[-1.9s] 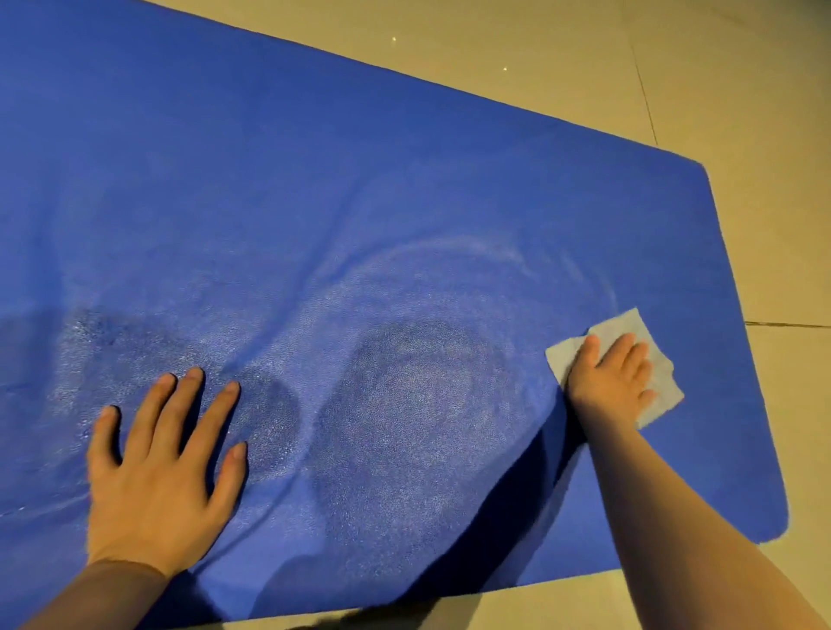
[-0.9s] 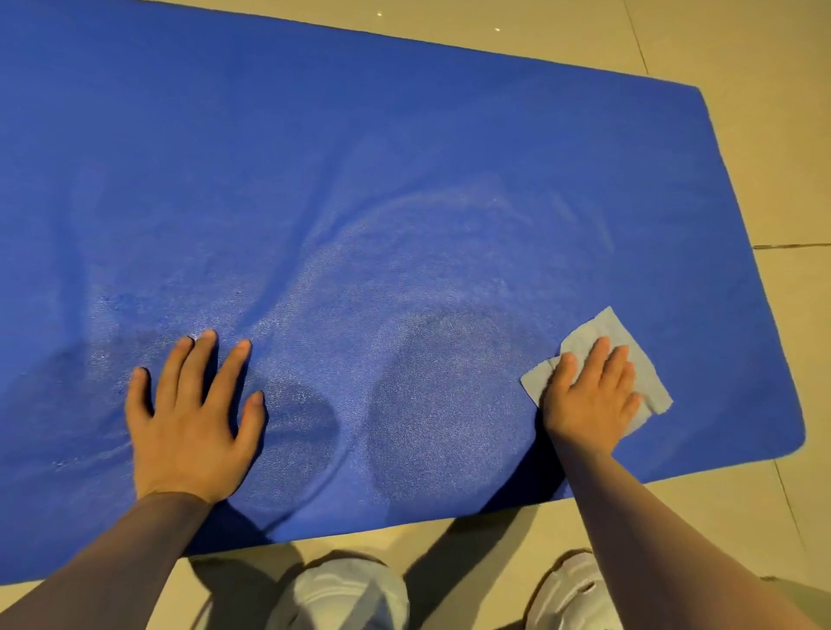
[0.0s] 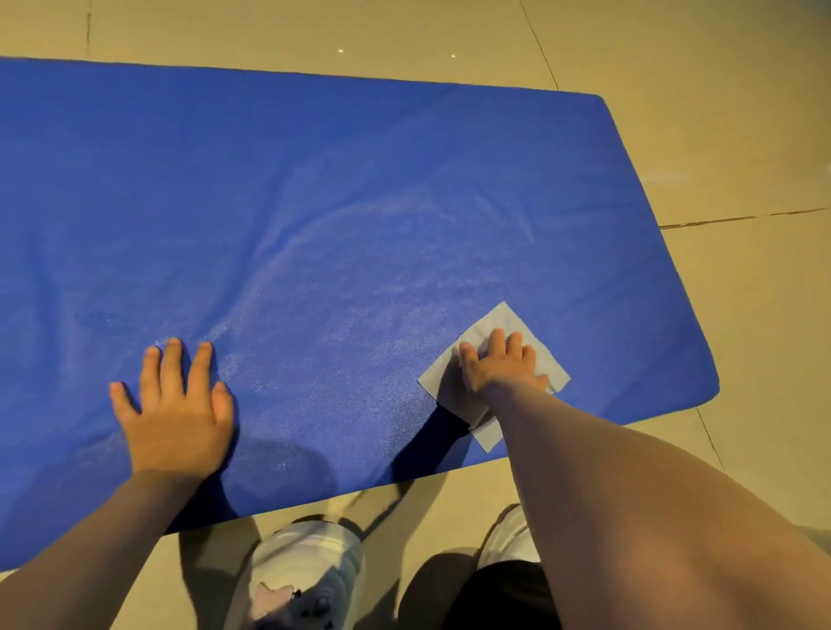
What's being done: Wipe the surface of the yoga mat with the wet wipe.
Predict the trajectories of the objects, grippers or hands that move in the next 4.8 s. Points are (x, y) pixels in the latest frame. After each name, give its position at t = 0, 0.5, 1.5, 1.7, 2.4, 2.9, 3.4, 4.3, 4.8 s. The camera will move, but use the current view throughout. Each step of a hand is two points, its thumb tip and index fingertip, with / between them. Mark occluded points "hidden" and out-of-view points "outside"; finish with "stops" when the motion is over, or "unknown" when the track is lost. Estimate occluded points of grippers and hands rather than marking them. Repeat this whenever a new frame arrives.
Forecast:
white wet wipe: (495, 375) (510, 386) (502, 369) (501, 369) (439, 377) (519, 343) (526, 221) (414, 122) (501, 114)
left hand: (218, 386)/(201, 361) (346, 310)/(353, 254) (358, 335)/(352, 307) (357, 337)/(353, 306) (357, 333)/(348, 303) (322, 273)/(310, 248) (298, 233)/(278, 209) stops
right hand: (465, 343)/(497, 329) (553, 305)/(559, 298) (475, 357)/(492, 344) (473, 357)/(492, 339) (401, 392)/(413, 341) (476, 338)/(507, 307) (492, 214)/(526, 196) (380, 118)/(413, 97) (472, 110)/(496, 94)

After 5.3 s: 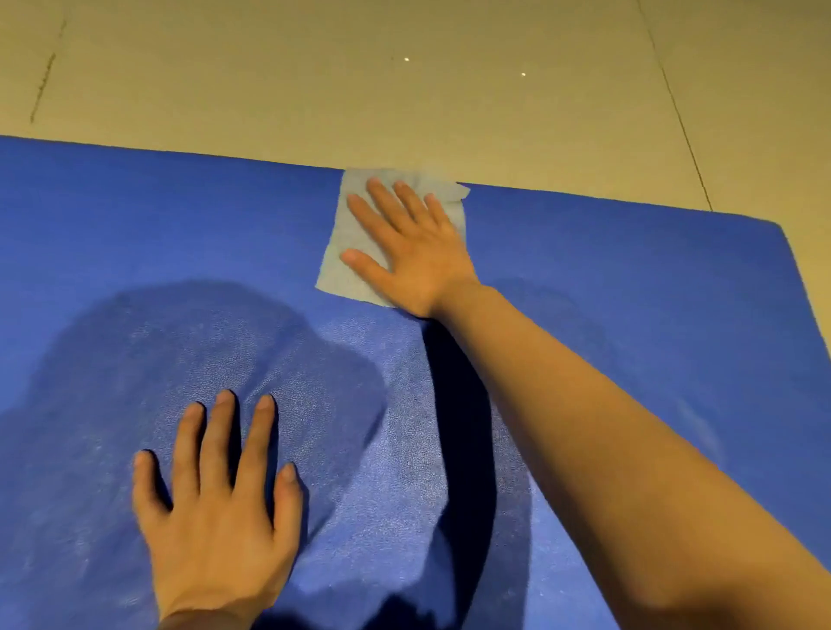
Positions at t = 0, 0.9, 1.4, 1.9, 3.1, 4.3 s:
white wet wipe: (393, 239) (491, 255) (389, 239) (632, 318) (635, 482) outside
left hand: (281, 464)/(255, 401) (282, 464)/(253, 401) (281, 461)/(256, 400) (284, 462)/(256, 400) (272, 492)/(253, 428) outside/(211, 629)
right hand: (352, 249)/(360, 192) (443, 275)/(460, 221) (329, 258)/(337, 203) (574, 291)/(623, 272) (572, 471)/(615, 419) (680, 612)/(740, 585)

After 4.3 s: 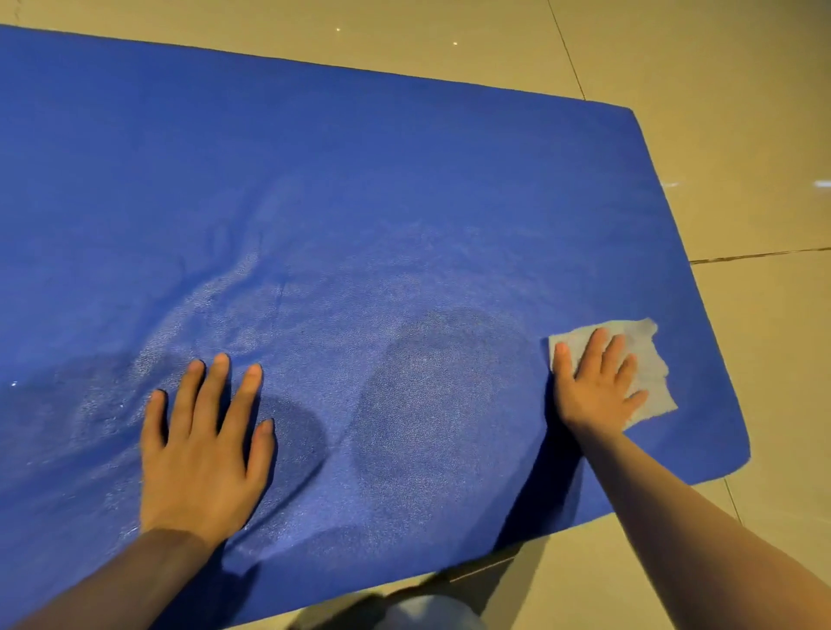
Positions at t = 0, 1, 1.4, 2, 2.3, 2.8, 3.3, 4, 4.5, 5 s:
white wet wipe: (612, 373) (404, 477) (587, 461) (511, 418) (486, 305) (496, 342) (672, 412) (438, 389) (285, 513) (427, 470)
left hand: (262, 418)/(243, 372) (264, 418)/(243, 371) (263, 418)/(245, 370) (262, 421)/(245, 371) (264, 420)/(245, 371) (262, 421)/(244, 372) (264, 418)/(244, 371) (267, 416)/(247, 371) (92, 485)/(60, 438) (92, 485)/(71, 434)
right hand: (565, 349)/(603, 332) (364, 521)/(354, 458) (552, 476)/(556, 421) (462, 440)/(473, 393) (435, 324)/(457, 277) (448, 354)/(470, 312) (634, 393)/(666, 377) (401, 411)/(394, 369) (260, 602)/(220, 531) (383, 540)/(369, 461)

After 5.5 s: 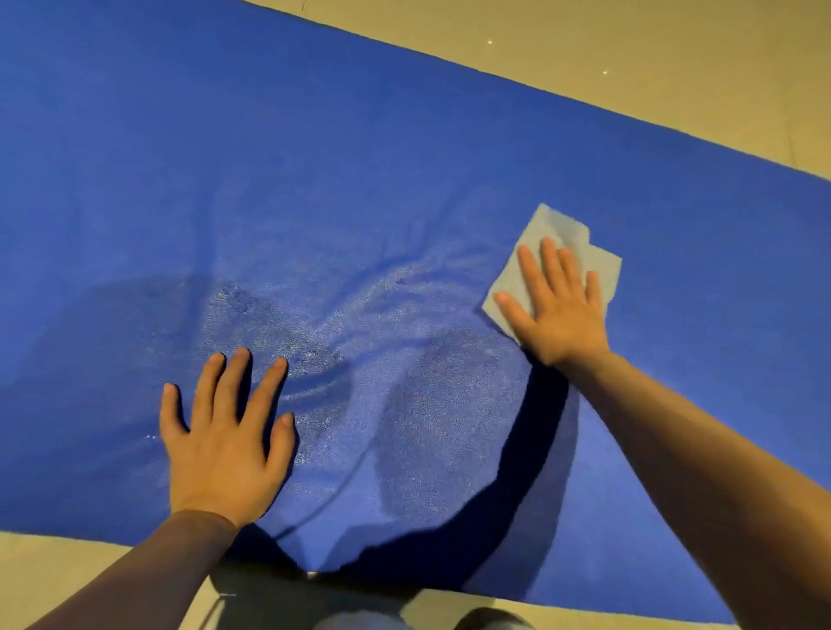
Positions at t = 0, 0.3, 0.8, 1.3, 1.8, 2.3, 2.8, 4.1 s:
white wet wipe: (553, 282) (478, 322) (517, 220) (483, 344) (417, 236) (582, 202) (528, 290) (570, 126)
left hand: (280, 411)/(268, 365) (282, 410)/(270, 364) (285, 410)/(273, 366) (285, 413)/(275, 371) (284, 413)/(273, 369) (288, 395)/(267, 372) (349, 248)/(315, 227) (355, 246)/(316, 221)
right hand: (500, 297)/(522, 250) (420, 351)/(434, 302) (465, 224)/(487, 181) (447, 385)/(439, 332) (366, 259)/(372, 211) (529, 202)/(554, 169) (475, 316)/(484, 277) (528, 127)/(548, 94)

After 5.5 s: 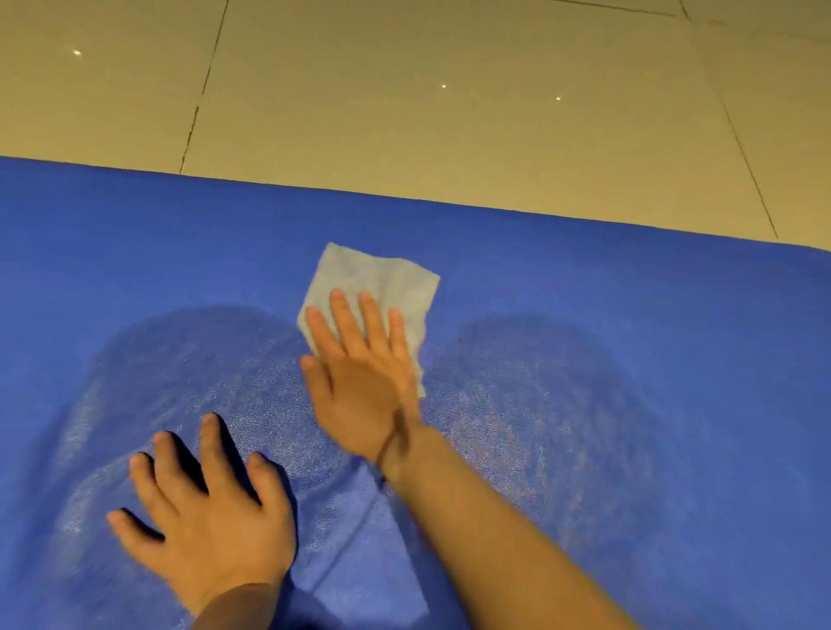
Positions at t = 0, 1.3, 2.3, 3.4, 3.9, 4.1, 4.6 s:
white wet wipe: (370, 322) (654, 383) outside outside outside outside outside
left hand: (251, 462)/(206, 426) (250, 461)/(208, 426) outside outside outside outside unknown
right hand: (309, 357)/(318, 318) (593, 363)/(629, 338) outside/(295, 575) outside outside outside outside

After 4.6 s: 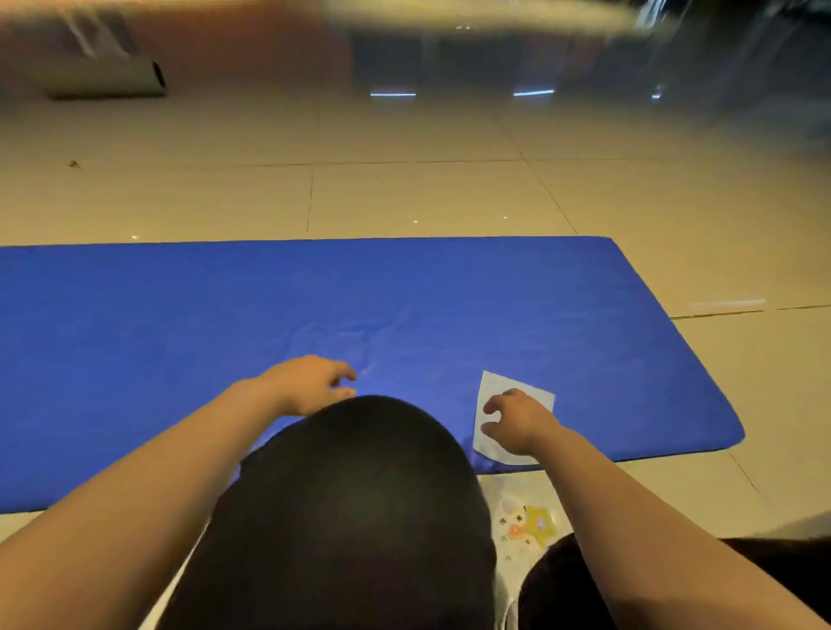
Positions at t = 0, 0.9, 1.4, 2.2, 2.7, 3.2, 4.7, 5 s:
white wet wipe: (513, 418) (513, 418) (429, 409) (402, 355) (539, 381) (375, 432) (389, 405) (388, 401)
left hand: (349, 391)/(351, 377) (350, 449)/(346, 420) (299, 428)/(284, 413) (300, 434)/(281, 417) (299, 434)/(281, 417) (300, 434)/(282, 416) (306, 433)/(287, 418) (339, 462)/(323, 436)
right hand: (483, 420)/(482, 403) (455, 433)/(467, 412) (396, 413)/(402, 391) (378, 348)/(391, 338) (508, 369)/(530, 359) (343, 434)/(353, 408) (358, 413)/(369, 390) (407, 509)/(392, 443)

